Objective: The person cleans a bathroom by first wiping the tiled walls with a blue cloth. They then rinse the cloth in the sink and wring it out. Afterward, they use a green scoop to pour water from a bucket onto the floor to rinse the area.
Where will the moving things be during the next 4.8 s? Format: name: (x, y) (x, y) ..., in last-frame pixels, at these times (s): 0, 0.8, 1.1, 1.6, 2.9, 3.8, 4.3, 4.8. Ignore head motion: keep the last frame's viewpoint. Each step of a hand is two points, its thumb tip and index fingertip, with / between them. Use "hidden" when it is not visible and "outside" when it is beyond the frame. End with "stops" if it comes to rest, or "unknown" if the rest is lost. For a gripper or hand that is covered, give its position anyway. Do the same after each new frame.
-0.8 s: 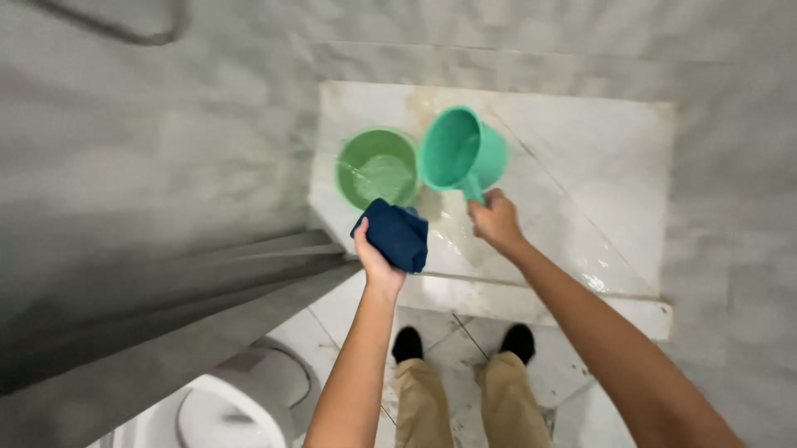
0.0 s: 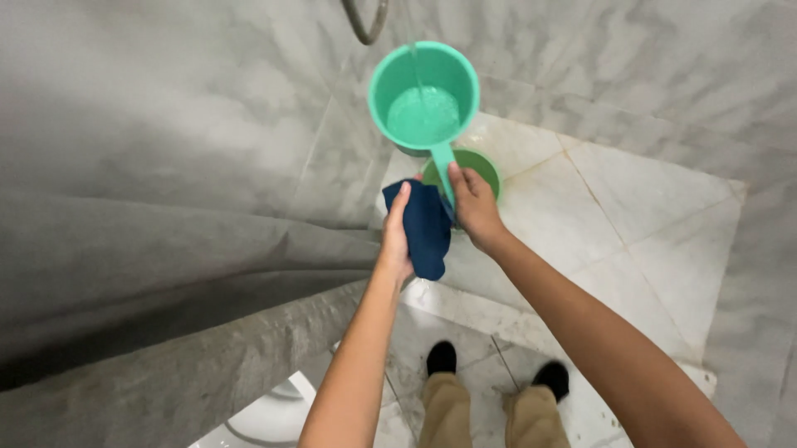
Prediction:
teal green plastic water scoop: (425, 102) (425, 100) (429, 105) (433, 106) (425, 102) (421, 114) (521, 149) (687, 260)
dark blue cloth: (423, 227) (413, 234) (412, 237) (419, 238) (429, 234) (429, 240) (480, 258) (549, 281)
left hand: (409, 179)/(421, 178) (414, 193)/(425, 208) (415, 196)/(425, 211) (421, 200)/(429, 212) (433, 197)/(431, 204) (434, 204)/(433, 209) (494, 220)/(473, 230) (557, 241)/(534, 257)
right hand: (452, 166)/(442, 180) (450, 176)/(436, 185) (448, 180)/(438, 192) (457, 181)/(445, 190) (440, 184)/(445, 184) (449, 187)/(448, 191) (554, 214)/(542, 234) (725, 316)/(712, 337)

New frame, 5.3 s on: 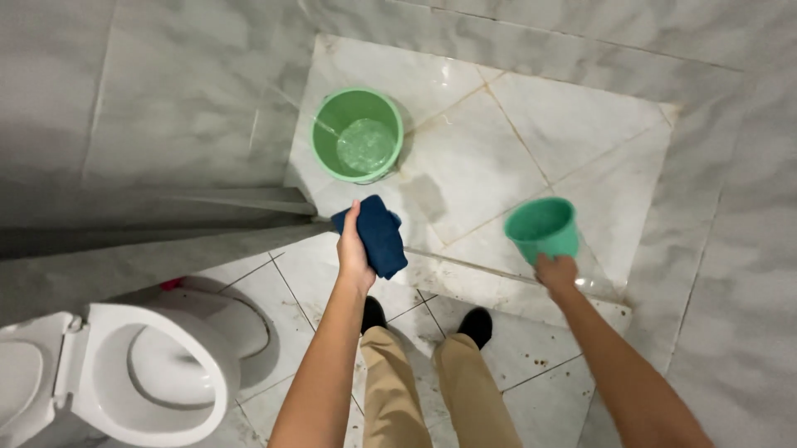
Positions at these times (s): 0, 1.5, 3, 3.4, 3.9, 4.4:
teal green plastic water scoop: (543, 230) (588, 54) (190, 136) stops
dark blue cloth: (377, 235) (351, 226) (235, 169) outside outside outside
left hand: (359, 198)/(368, 212) (323, 197)/(350, 203) (201, 139)/(238, 141) outside outside outside
right hand: (538, 258)/(542, 268) (580, 133)/(597, 126) outside unknown

